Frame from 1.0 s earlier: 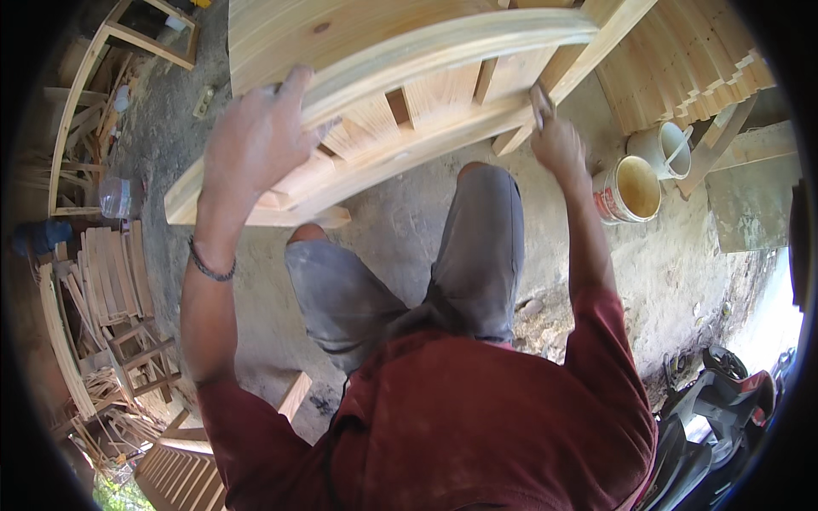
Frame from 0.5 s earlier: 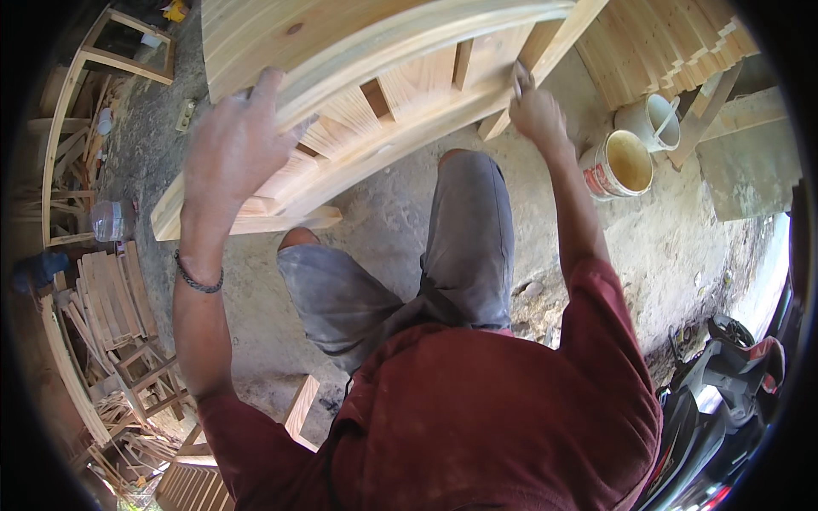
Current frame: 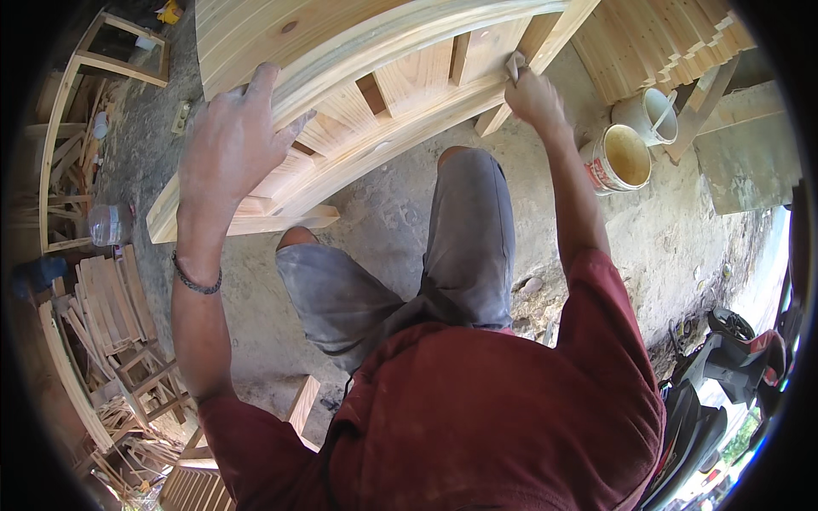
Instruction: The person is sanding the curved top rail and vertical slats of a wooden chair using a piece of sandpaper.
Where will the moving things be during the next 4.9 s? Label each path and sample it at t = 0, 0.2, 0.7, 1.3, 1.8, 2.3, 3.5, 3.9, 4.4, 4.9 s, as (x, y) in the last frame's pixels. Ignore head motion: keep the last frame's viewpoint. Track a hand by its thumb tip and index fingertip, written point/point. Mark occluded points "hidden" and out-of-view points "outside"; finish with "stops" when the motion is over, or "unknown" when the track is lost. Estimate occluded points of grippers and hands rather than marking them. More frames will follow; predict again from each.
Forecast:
small piece of sandpaper: (514, 65) (517, 70) (521, 77) (506, 146) (492, 160) (437, 111) (488, 28) (478, 42) (507, 28) (490, 55)
left hand: (300, 119)/(266, 86) (301, 113)/(267, 80) (301, 112)/(270, 78) (302, 112)/(275, 74) (315, 104)/(284, 77) (327, 105)/(297, 70) (304, 106)/(248, 84) (290, 122)/(234, 103) (284, 121)/(233, 104) (307, 130)/(254, 104)
right hand: (514, 92)/(509, 78) (517, 89)/(508, 71) (517, 96)/(514, 67) (506, 156)/(504, 146) (479, 183)/(477, 164) (450, 146)/(447, 125) (434, 33)/(483, 5) (417, 63)/(469, 41) (430, 42)/(481, 18) (437, 54)/(482, 43)

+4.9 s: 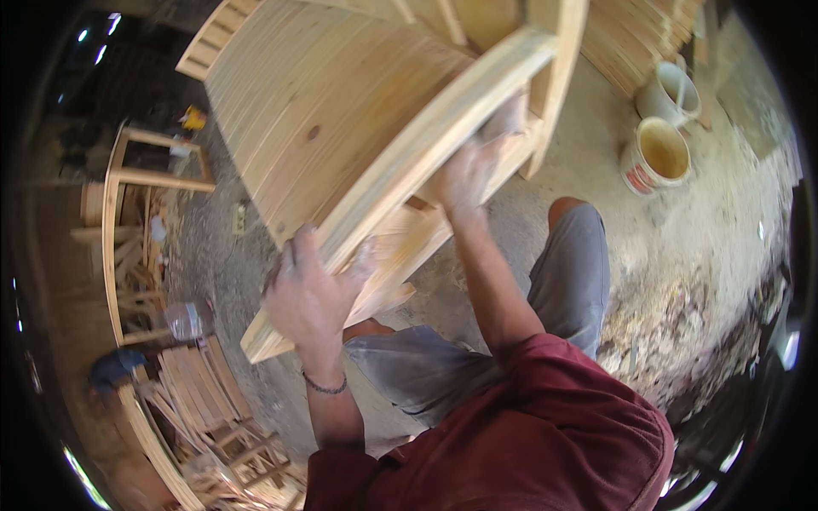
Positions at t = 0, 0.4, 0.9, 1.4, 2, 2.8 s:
small piece of sandpaper: (507, 116) (494, 156) hidden hidden hidden (563, 185)
left hand: (365, 245)/(310, 231) (386, 239)/(325, 227) (406, 222)/(343, 218) (401, 221)/(339, 217) (385, 232)/(324, 228) (369, 239)/(320, 214)
right hand: (459, 134)/(497, 103) (469, 167)/(489, 126) (497, 113)/(515, 81) (480, 95)/(517, 67) (500, 119)/(527, 83) (588, 192)/(582, 185)

